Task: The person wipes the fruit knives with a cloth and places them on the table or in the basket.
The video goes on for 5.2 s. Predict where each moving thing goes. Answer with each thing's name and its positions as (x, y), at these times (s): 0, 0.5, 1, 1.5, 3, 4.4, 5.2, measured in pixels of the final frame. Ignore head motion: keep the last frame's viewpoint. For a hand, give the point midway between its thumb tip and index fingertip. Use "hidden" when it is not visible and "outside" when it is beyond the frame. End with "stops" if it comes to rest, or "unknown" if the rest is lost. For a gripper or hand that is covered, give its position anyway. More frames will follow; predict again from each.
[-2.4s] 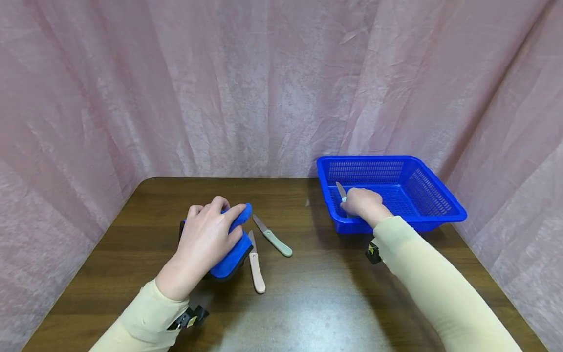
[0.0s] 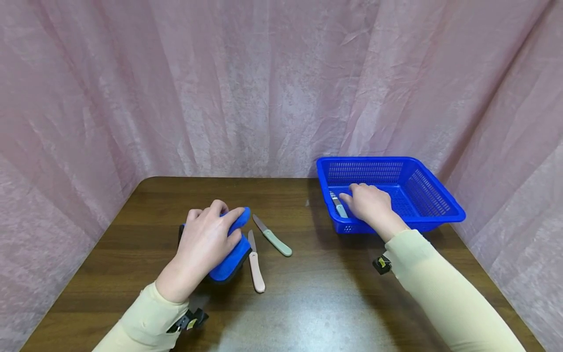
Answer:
right hand: (343, 192) (336, 188) (321, 196) (304, 208) (273, 239) (276, 240) (285, 236)

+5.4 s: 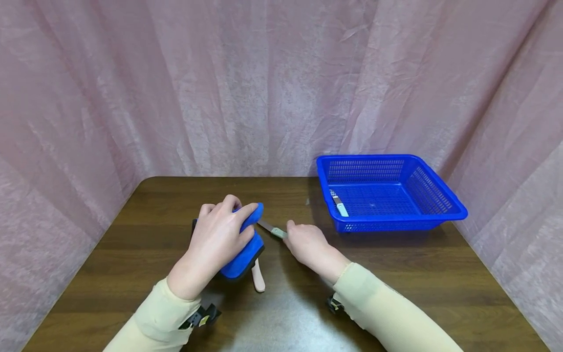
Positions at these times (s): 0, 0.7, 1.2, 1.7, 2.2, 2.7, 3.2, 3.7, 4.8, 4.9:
green fruit knife: (279, 233) (285, 231) (289, 220) stops
blue sponge cloth: (236, 242) (244, 237) (243, 238) (249, 243) (252, 248) (253, 250) (251, 249) (248, 247) (242, 243) (241, 243)
left hand: (251, 213) (259, 208) (258, 208) (266, 213) (270, 219) (271, 221) (269, 220) (266, 218) (259, 215) (259, 214)
right hand: (286, 235) (291, 234) (296, 228) stops

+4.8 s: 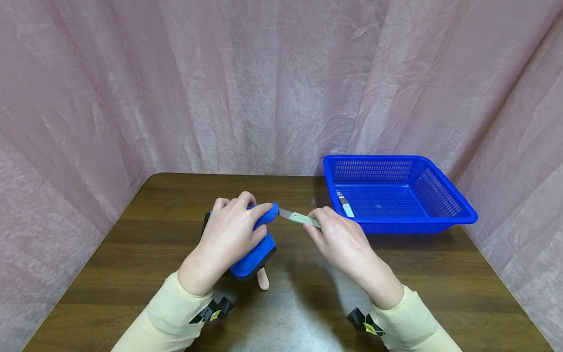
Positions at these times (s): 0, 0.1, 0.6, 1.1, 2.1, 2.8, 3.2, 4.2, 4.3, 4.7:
blue sponge cloth: (247, 241) (246, 240) (245, 239) (243, 237) (238, 235) (257, 245) (260, 249) (252, 246) stops
left hand: (265, 213) (265, 212) (262, 211) (259, 210) (255, 206) (277, 216) (279, 220) (272, 216) (271, 216) (267, 214)

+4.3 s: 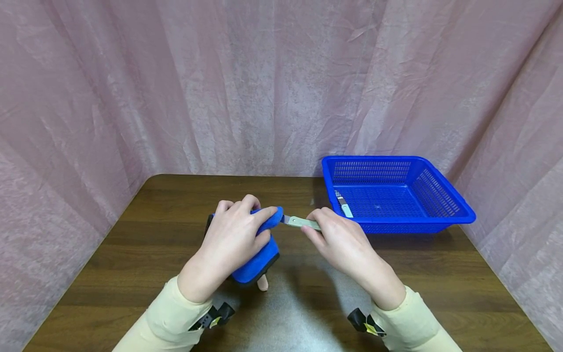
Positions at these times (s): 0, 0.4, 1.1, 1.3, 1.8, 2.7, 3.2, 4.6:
green fruit knife: (296, 221) (296, 221) (296, 221) (296, 220) (297, 220) (302, 215) (304, 210) (300, 225)
blue sponge cloth: (250, 245) (247, 243) (243, 240) (241, 240) (239, 238) (243, 235) (244, 234) (262, 253)
left hand: (269, 217) (266, 215) (261, 212) (260, 211) (256, 209) (258, 206) (259, 205) (281, 224)
right hand: (303, 227) (303, 226) (303, 225) (304, 226) (305, 225) (311, 224) (312, 219) (302, 231)

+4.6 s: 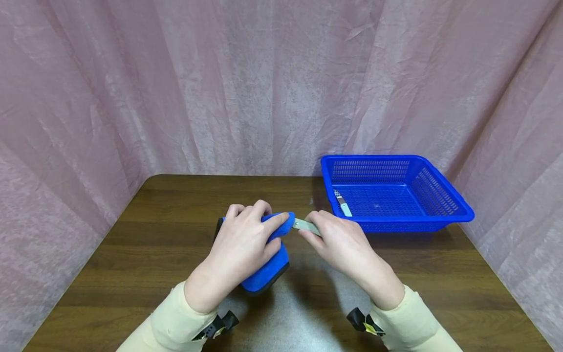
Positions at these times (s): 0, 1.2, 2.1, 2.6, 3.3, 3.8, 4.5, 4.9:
blue sponge cloth: (260, 252) (251, 246) (242, 240) (239, 238) (253, 247) (258, 252) (253, 249) (250, 246)
left hand: (280, 223) (270, 217) (259, 211) (256, 208) (272, 216) (279, 223) (272, 219) (269, 217)

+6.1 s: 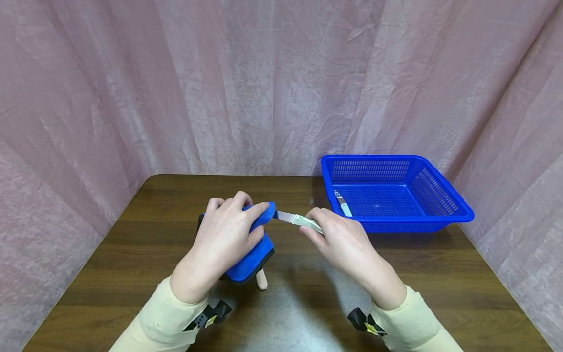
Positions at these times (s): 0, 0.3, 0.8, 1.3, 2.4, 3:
green fruit knife: (298, 219) (298, 218) (298, 216) (302, 213) (343, 189) hidden
blue sponge cloth: (244, 242) (242, 241) (236, 237) (234, 236) (241, 248) hidden
left hand: (261, 213) (259, 211) (253, 208) (250, 206) (258, 218) unknown
right hand: (301, 227) (302, 227) (303, 224) (308, 222) (348, 198) unknown

